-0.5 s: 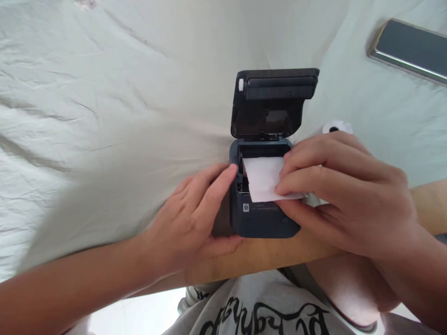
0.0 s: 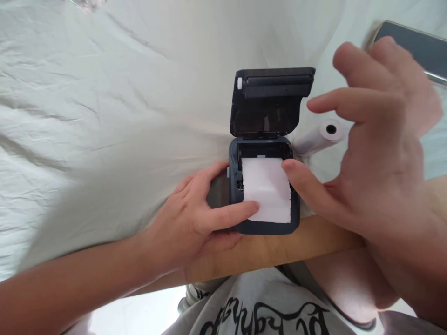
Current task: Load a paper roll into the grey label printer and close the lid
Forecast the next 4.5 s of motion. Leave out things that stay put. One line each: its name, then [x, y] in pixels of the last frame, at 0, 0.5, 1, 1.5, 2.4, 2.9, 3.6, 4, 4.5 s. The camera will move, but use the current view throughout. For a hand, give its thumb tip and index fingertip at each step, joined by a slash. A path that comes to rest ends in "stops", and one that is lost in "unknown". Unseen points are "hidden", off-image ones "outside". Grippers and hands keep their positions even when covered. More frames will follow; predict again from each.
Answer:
thin white paper roll with wide black core: [266, 181] [269, 204] [265, 201] stops
left hand: [235, 224]/[250, 206] [236, 223]/[253, 205] [232, 223]/[249, 187] [230, 217]/[236, 157] [238, 220]/[232, 153] [232, 218]/[228, 157] [213, 196]/[218, 159] [222, 202]/[192, 233] [226, 211]/[206, 235]
right hand: [282, 156]/[289, 114] [315, 199]/[296, 170] [300, 197]/[275, 178] [300, 182]/[284, 176] [298, 178]/[275, 156] [297, 186]/[272, 155] [300, 181]/[278, 162] [309, 183]/[288, 184] [316, 168]/[288, 118]

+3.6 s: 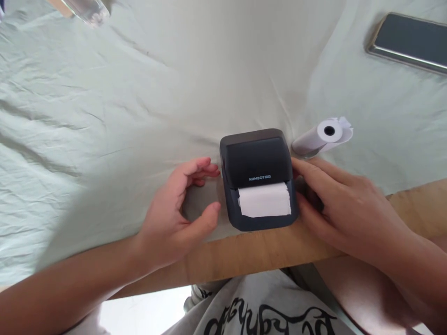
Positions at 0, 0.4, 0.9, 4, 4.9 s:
thicker white paper roll with narrow core: [320, 137] [320, 137] [320, 137] [326, 150] [257, 173]
left hand: [213, 200]/[217, 163] [221, 205]/[192, 236] [225, 214]/[206, 238] [225, 215]/[209, 237] [225, 216]/[220, 218]
right hand: [299, 184]/[278, 165] [309, 186]/[288, 187] [313, 172]/[282, 122] [316, 159]/[296, 138] [265, 177]/[278, 201]

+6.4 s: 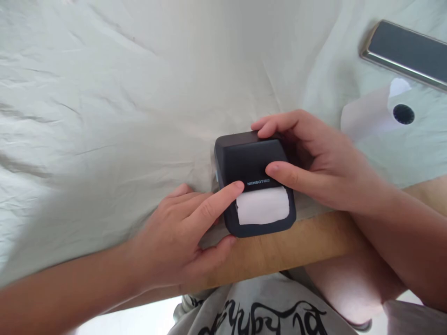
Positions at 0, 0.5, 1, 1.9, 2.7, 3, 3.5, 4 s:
left hand: [226, 226]/[251, 187] [224, 227]/[232, 170] [223, 226]/[230, 165] [222, 224]/[236, 171] [231, 225]/[230, 164] [228, 222]/[230, 168] [231, 220]/[231, 159] [236, 226]/[232, 168]
right hand: [256, 167]/[248, 142] [258, 169]/[241, 136] [255, 173]/[240, 143] [281, 166]/[248, 131] [281, 175]/[245, 139] [283, 176]/[244, 130] [285, 161]/[254, 128] [269, 192]/[249, 135]

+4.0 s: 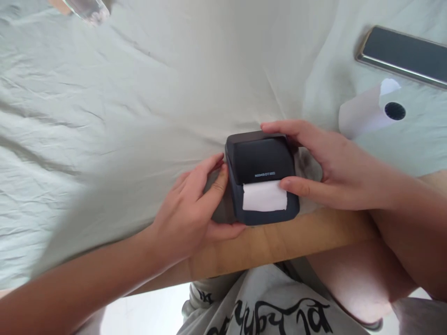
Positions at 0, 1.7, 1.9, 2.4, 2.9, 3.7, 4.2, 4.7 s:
thin white paper roll with wide black core: [371, 111] [371, 111] [371, 111] [371, 111] [372, 111] [366, 123] [362, 131] [385, 143]
thicker white paper roll with narrow core: [265, 195] [379, 94] [363, 127] [310, 135] [315, 137] stops
left hand: [242, 217]/[238, 163] [241, 217]/[236, 160] [239, 216]/[239, 157] [240, 215]/[238, 156] [241, 213]/[238, 155] [238, 214]/[237, 155] [238, 214]/[238, 156] [240, 219]/[236, 159]
right hand: [272, 184]/[253, 133] [366, 80]/[311, 105] [302, 134]/[331, 137] [291, 150]/[296, 126] [337, 131]/[368, 96] [336, 144]/[389, 81] [341, 147]/[341, 116] [322, 159]/[359, 109]

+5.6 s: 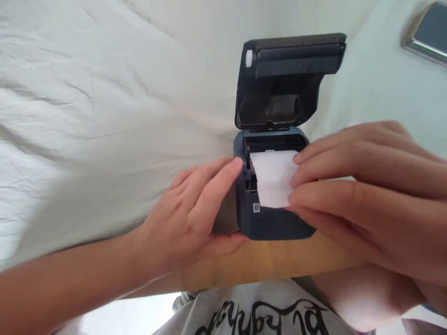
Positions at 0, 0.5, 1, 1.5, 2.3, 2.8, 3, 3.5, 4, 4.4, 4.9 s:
thin white paper roll with wide black core: [278, 174] [277, 181] [280, 205] outside stops
left hand: [248, 225]/[256, 165] [231, 220]/[259, 208] [234, 220]/[259, 203] [235, 221]/[256, 185] [249, 227]/[253, 155] [243, 225]/[257, 155] [238, 223]/[254, 158] [237, 225]/[254, 164] [241, 226]/[250, 153] [242, 228]/[254, 160] [242, 226]/[251, 161]
right hand: [313, 181]/[300, 208] [274, 134]/[305, 124] unknown

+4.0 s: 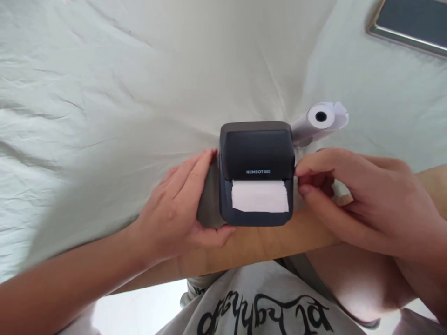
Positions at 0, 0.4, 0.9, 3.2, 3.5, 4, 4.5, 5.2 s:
thicker white paper roll with narrow core: [314, 124] [314, 124] hidden [311, 123] [313, 128] [309, 130] [291, 131] [257, 132]
right hand: [307, 179]/[293, 184] [304, 169]/[273, 138] [291, 141]/[268, 150] [298, 140]/[300, 100] [296, 138]/[293, 112] [294, 140]/[278, 120] unknown

